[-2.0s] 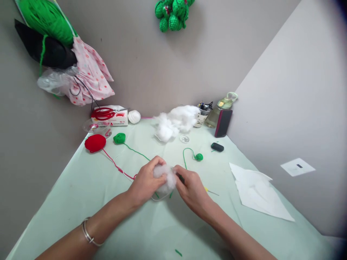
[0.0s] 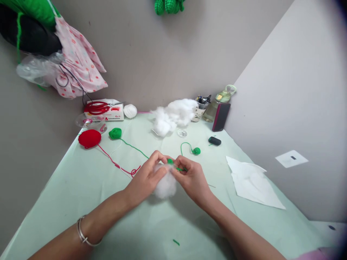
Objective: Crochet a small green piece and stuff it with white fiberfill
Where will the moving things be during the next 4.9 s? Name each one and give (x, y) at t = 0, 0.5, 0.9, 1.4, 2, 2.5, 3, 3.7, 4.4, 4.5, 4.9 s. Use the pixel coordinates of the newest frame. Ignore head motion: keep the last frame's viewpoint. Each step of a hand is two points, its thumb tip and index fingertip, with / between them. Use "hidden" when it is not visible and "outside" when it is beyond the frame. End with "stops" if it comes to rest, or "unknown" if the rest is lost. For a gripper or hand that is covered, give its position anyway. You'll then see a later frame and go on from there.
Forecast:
small green crochet piece: (170, 162) (164, 166) (170, 163) (171, 163) (166, 166) (170, 165) (172, 163) (168, 166) (168, 167) (170, 166) (164, 168)
wad of white fiberfill: (165, 183) (160, 184) (163, 185) (167, 186) (163, 190) (165, 191) (167, 190) (167, 194) (168, 193) (172, 191) (166, 192)
left hand: (169, 165)/(165, 166) (165, 168)/(158, 167) (173, 166)/(163, 166) (168, 160)/(165, 167) (167, 169)/(160, 169) (171, 168)/(163, 169) (170, 166)/(166, 169) (169, 167)/(166, 166) (169, 168)/(164, 169) (172, 169)/(166, 169) (169, 167)/(163, 167)
right hand: (172, 171)/(180, 174) (169, 178)/(173, 178) (173, 167)/(178, 173) (174, 172)/(181, 175) (169, 175)/(177, 182) (174, 172)/(177, 176) (172, 169)/(183, 175) (170, 174)/(179, 177) (169, 175)/(179, 178) (171, 170)/(181, 175) (165, 172)/(171, 183)

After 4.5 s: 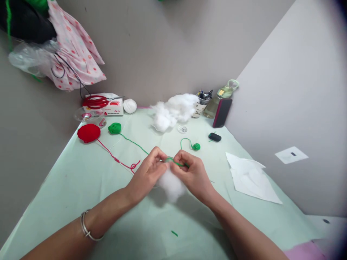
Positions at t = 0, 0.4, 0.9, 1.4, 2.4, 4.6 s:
small green crochet piece: (169, 160) (163, 162) (166, 160) (172, 161) (165, 161) (189, 145)
wad of white fiberfill: (171, 185) (164, 185) (163, 181) (164, 185) (166, 182) hidden
right hand: (170, 164)/(180, 169) (165, 166)/(170, 177) (179, 159)/(183, 162) (171, 167)/(174, 173) (171, 169)/(174, 178) (188, 147)/(195, 157)

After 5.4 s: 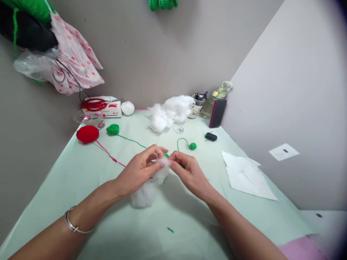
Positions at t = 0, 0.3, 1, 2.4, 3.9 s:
small green crochet piece: (167, 156) (168, 162) (166, 200) (154, 199) (163, 192)
left hand: (166, 162)/(161, 163) (169, 164)/(158, 162) (172, 204)/(158, 195) (161, 194)/(152, 190) (163, 200)/(157, 189)
right hand: (168, 161)/(172, 171) (167, 169)/(173, 176) (171, 210)/(179, 214) (175, 194)/(179, 194) (163, 190)/(171, 197)

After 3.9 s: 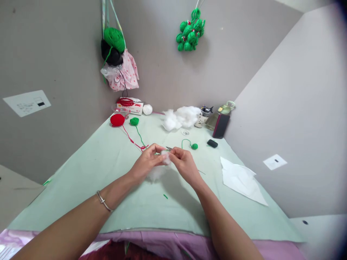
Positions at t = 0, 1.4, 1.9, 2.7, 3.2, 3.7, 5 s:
small green crochet piece: (168, 155) (165, 154) (160, 154) (163, 153) (164, 153) (165, 152) (161, 155)
left hand: (168, 155)/(164, 152) (167, 153)/(162, 153) (162, 153)/(156, 153) stops
right hand: (168, 154)/(172, 162) (166, 154)/(170, 162) (160, 160)/(165, 164) (163, 158)/(166, 164) (164, 154)/(169, 162) (165, 155)/(170, 162) (161, 161)/(163, 166)

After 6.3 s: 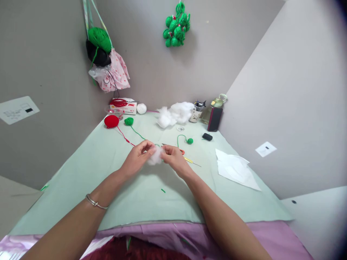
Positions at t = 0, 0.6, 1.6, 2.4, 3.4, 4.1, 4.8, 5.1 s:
small green crochet piece: (162, 147) (182, 142) (166, 143) (161, 146) (165, 147) (156, 149) stops
wad of white fiberfill: (155, 155) (96, 113) (144, 128) (147, 88) (156, 142) (154, 155) stops
left hand: (156, 152)/(155, 150) (107, 113)/(101, 108) (153, 119)/(152, 113) (150, 88)/(155, 87) (162, 140)/(160, 136) (156, 153)/(153, 148) (157, 150)/(153, 149) (158, 150)/(152, 147)
right hand: (159, 155)/(160, 155) (178, 135)/(178, 141) (168, 140)/(170, 150) (161, 145)/(166, 153) (163, 146)/(167, 153) (158, 154)/(161, 159) (162, 145)/(163, 149) (156, 153)/(161, 153)

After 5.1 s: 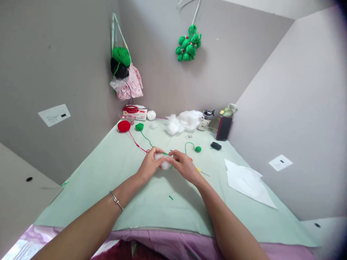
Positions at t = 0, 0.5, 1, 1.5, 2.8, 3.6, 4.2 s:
small green crochet piece: (166, 154) (170, 146) (172, 156) (173, 157) (170, 162) (174, 160) (175, 154)
wad of white fiberfill: (164, 161) (164, 153) (166, 155) (172, 153) hidden hidden (165, 154)
right hand: (166, 159)/(170, 159) (176, 146)/(174, 153) (165, 158)/(170, 161) (174, 150)/(178, 155) (175, 151)/(170, 156) (179, 150)/(174, 155) (180, 149)/(178, 150)

